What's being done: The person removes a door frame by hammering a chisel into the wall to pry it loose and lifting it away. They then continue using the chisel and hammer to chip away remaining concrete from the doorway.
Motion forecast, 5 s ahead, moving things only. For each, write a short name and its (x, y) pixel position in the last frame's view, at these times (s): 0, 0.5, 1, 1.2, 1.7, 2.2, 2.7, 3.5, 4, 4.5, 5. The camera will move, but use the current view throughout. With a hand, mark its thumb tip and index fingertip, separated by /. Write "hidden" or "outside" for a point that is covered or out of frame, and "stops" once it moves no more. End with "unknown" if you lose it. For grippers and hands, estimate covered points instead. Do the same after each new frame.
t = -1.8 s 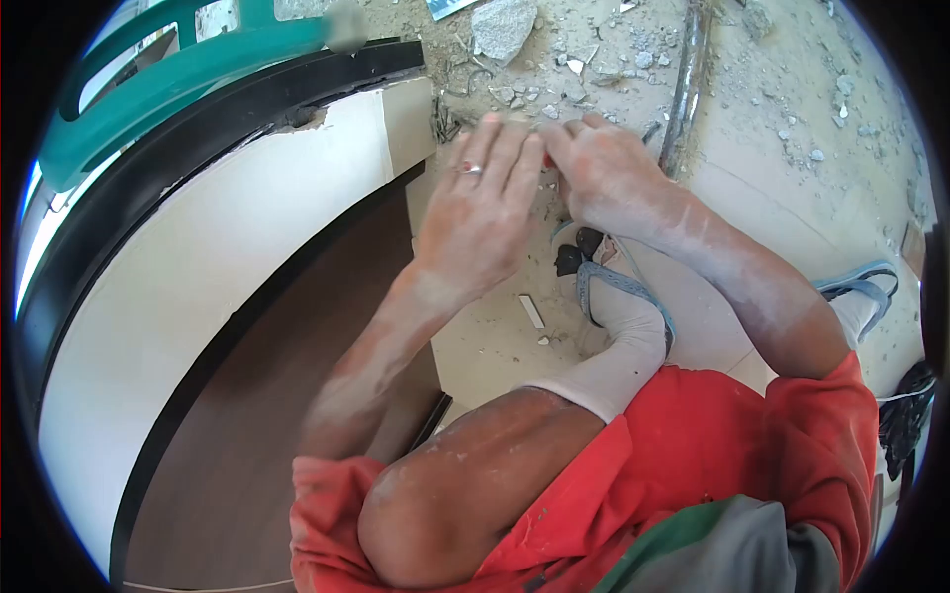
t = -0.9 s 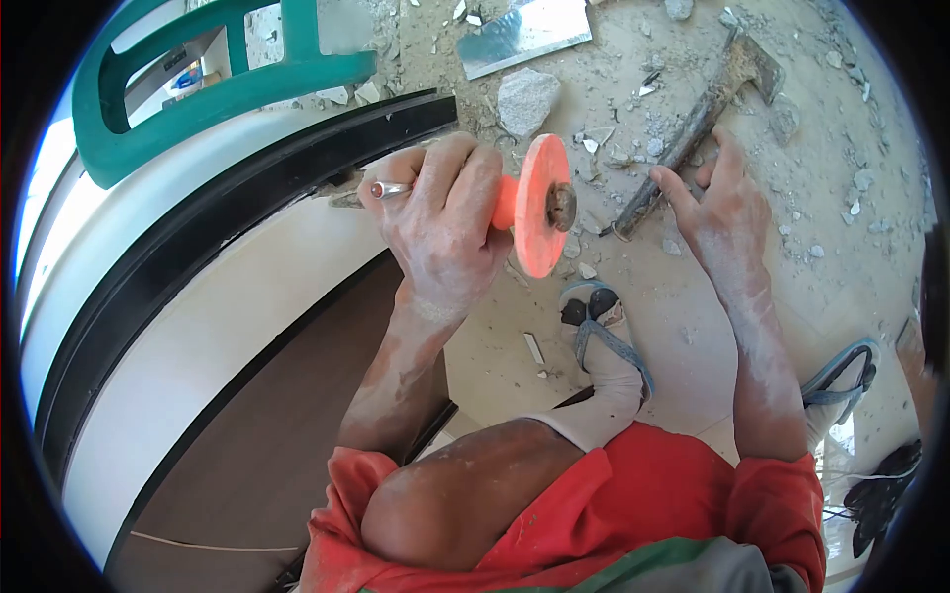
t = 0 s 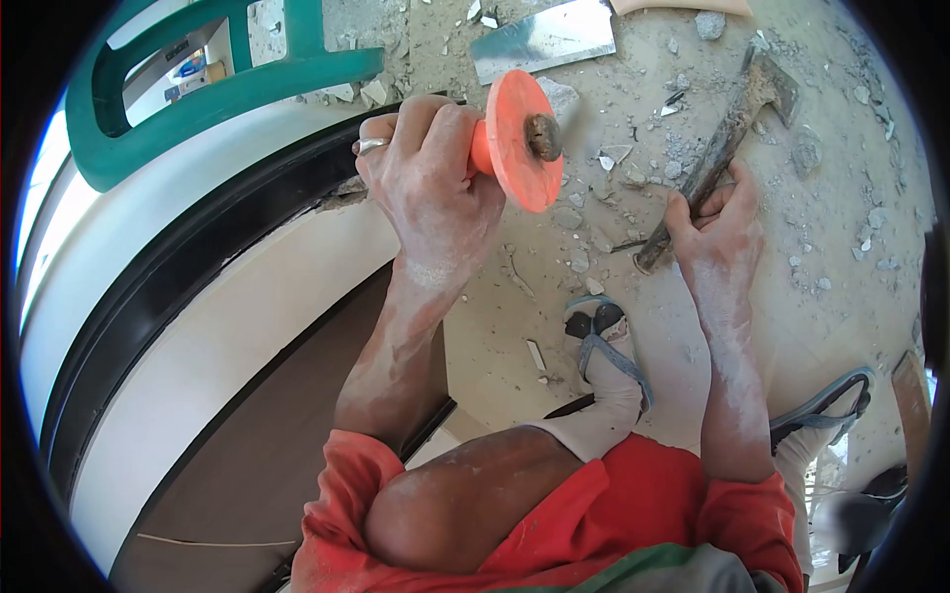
chisel with orange hand guard: (484, 147) (435, 91) (434, 105) (432, 100) (431, 121) (427, 129) (425, 136) (420, 141) (427, 147) stops
metal hatchet-style hammer: (724, 148) (702, 178) (640, 136) (798, 164) (553, 177) (715, 163) (824, 215) (791, 250) (547, 200) (749, 202) (562, 229)
left hand: (484, 138)/(483, 136) (445, 86)/(434, 80) (448, 93)/(439, 83) (441, 96)/(436, 75) (447, 107)/(448, 72) (459, 113)/(446, 90) (462, 118)/(442, 93) (465, 134)/(438, 99) (467, 131)/(444, 104) (474, 141)/(447, 129) (467, 145)/(444, 141)
right hand: (682, 198)/(732, 164) (702, 247)/(696, 217) (662, 246)/(665, 236) (731, 184)/(718, 200) (582, 274)/(609, 281) (686, 241)/(685, 248) (797, 226)/(774, 219) (694, 276)/(685, 264) (570, 310)/(584, 299) (656, 303)/(663, 294) (564, 335)/(584, 313)

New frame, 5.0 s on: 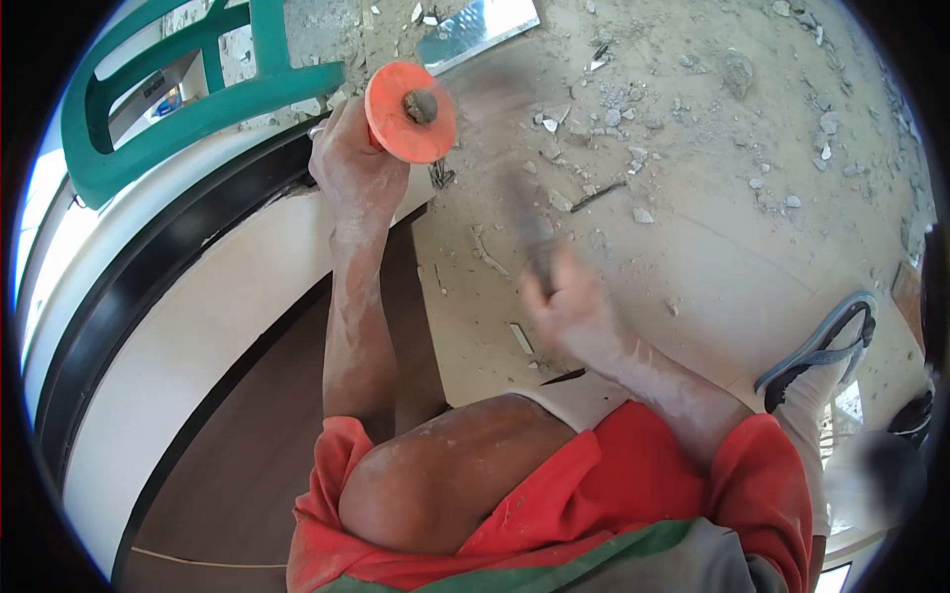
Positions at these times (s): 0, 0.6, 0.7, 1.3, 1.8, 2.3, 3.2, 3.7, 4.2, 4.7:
chisel with orange hand guard: (380, 129) (513, 304) (515, 286) (468, 151) (397, 96) (365, 73) (365, 85) (372, 90) (374, 97) (373, 103)
metal hatchet-style hammer: (522, 200) (655, 158) (656, 147) (663, 80) (637, 78) (746, 51) (493, 121) (548, 109) (707, 81) (718, 151)
left hand: (412, 118)/(391, 116) (521, 311)/(525, 297) (521, 294)/(527, 277) (486, 178)/(480, 144) (428, 118)/(406, 88) (382, 80)/(375, 68) (388, 87)/(377, 72) (396, 85)/(382, 64) (395, 92)/(380, 70) (395, 94)/(379, 81)
right hand: (527, 284)/(546, 263) (612, 254)/(622, 250) (620, 236)/(633, 234) (643, 191)/(656, 184) (633, 192)/(641, 188) (667, 74)/(650, 81) (533, 203)/(556, 203) (578, 201)/(604, 191) (649, 143)/(653, 141) (588, 191)/(605, 183)

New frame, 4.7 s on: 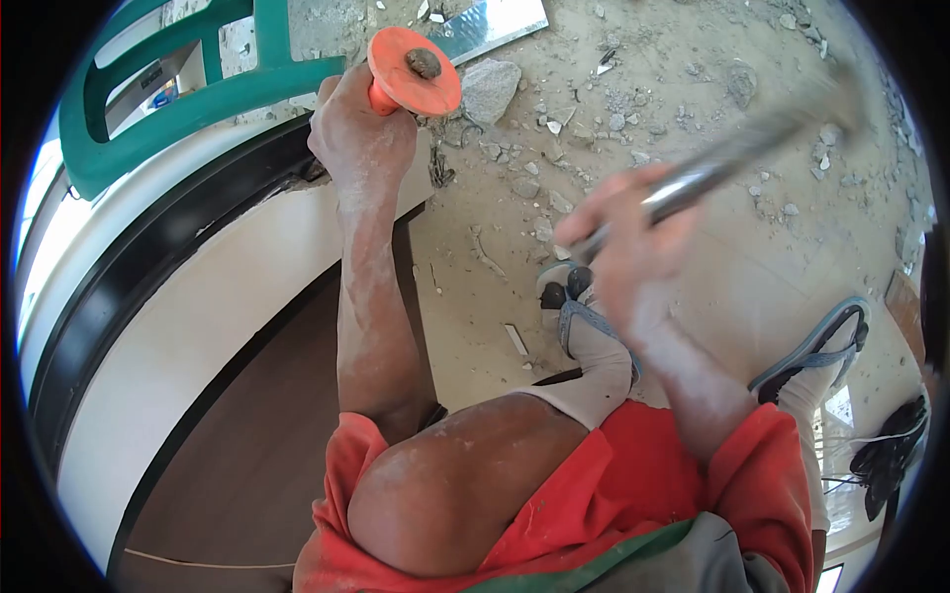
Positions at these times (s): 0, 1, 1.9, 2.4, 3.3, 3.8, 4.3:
chisel with orange hand guard: (383, 98) (359, 76) (700, 242) (771, 191) stops
metal hatchet-style hammer: (724, 160) (627, 127) (575, 20) outside stops
left hand: (402, 91)/(386, 76) (382, 77)/(369, 67) (599, 248)/(599, 207) (457, 568)/(457, 541) unknown
right hand: (595, 195)/(611, 187) (604, 225)/(616, 211) (568, 280)/(615, 197) (899, 276)/(900, 233) unknown

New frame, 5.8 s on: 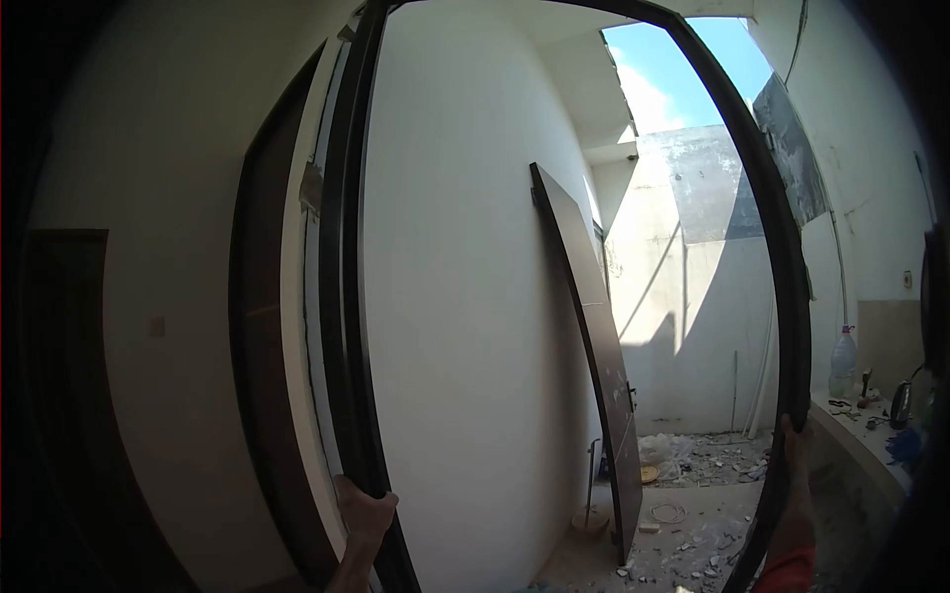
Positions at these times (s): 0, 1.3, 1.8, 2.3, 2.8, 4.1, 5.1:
black door frame: (349, 356) (603, 465) (601, 441) (596, 458) (629, 376) (705, 377) (711, 364)
left hand: (386, 494)/(352, 481) (346, 523)/(313, 531) (332, 529)/(305, 536) outside outside (626, 386)/(618, 380) (689, 354)/(689, 346)
right hand: (789, 416)/(798, 417) (697, 368)/(704, 370) (689, 362)/(694, 366) (668, 377)/(670, 377) (687, 369)/(687, 372) (725, 328)/(726, 328) (718, 313)/(716, 315)

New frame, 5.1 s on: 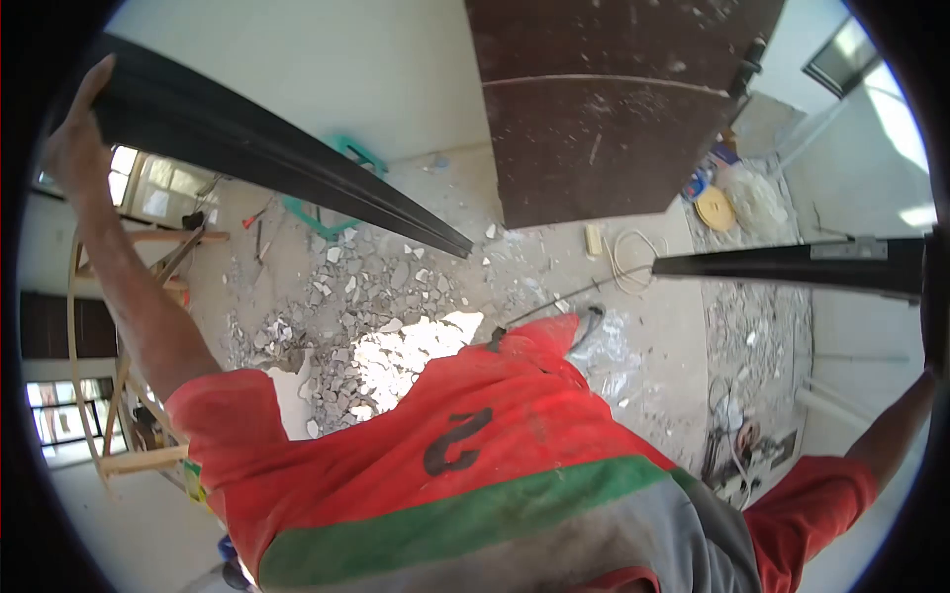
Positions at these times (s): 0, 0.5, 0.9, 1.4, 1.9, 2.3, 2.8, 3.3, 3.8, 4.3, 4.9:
black door frame: (163, 111) outside (334, 21) (393, 53) outside outside hidden hidden outside outside outside

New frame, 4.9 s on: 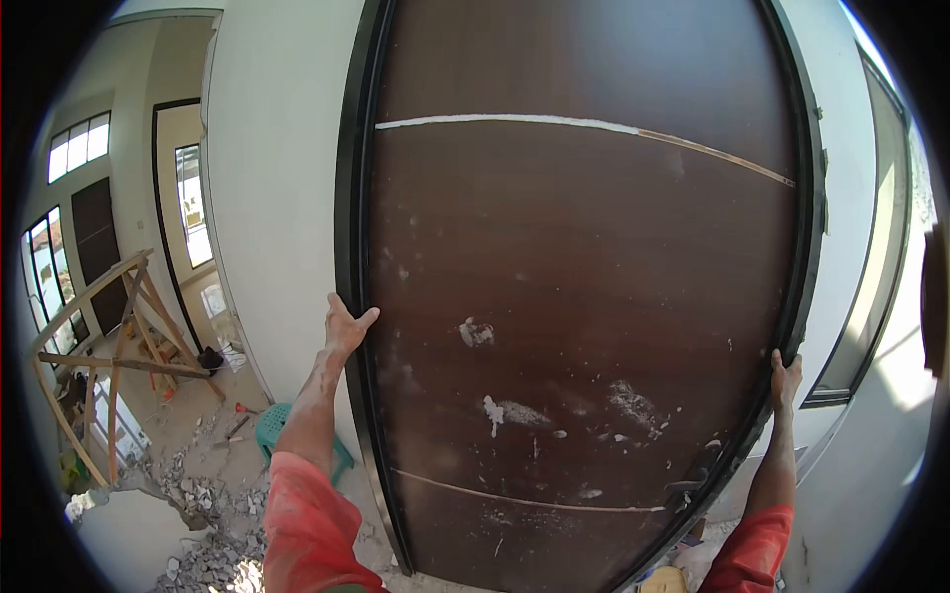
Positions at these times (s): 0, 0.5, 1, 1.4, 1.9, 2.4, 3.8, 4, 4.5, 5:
black door frame: (353, 252) (365, 402) (346, 245) stops
left hand: (374, 313)/(337, 297) (376, 434)/(342, 416) outside (156, 478)/(197, 490) (135, 359)/(153, 370) (154, 310)/(165, 315) unknown
right hand: (777, 351)/(788, 354) (766, 406)/(792, 401) outside (413, 534)/(423, 536) (315, 512)/(326, 516) (240, 404)/(247, 409) unknown

